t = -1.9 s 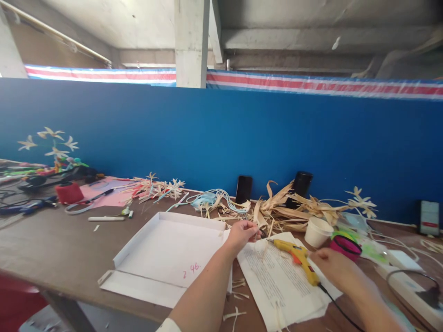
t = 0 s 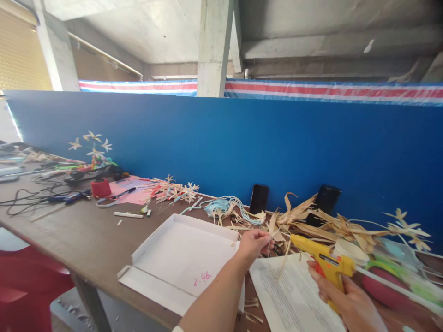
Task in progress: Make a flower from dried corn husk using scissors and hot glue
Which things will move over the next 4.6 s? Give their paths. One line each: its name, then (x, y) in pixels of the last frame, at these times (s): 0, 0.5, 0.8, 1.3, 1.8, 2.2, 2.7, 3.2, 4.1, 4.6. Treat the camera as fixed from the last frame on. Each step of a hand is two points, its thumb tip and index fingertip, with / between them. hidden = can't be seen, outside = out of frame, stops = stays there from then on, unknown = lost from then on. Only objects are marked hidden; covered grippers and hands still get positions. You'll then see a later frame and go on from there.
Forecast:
yellow hot glue gun: (329, 261) (318, 260) (317, 261) (315, 260) stops
right hand: (314, 268)/(311, 265) (305, 270)/(304, 270) (305, 267)/(305, 273) (304, 267)/(305, 272) (304, 265)/(304, 272) (303, 266)/(304, 270) (302, 268)/(304, 272) (302, 264)/(306, 272) stops

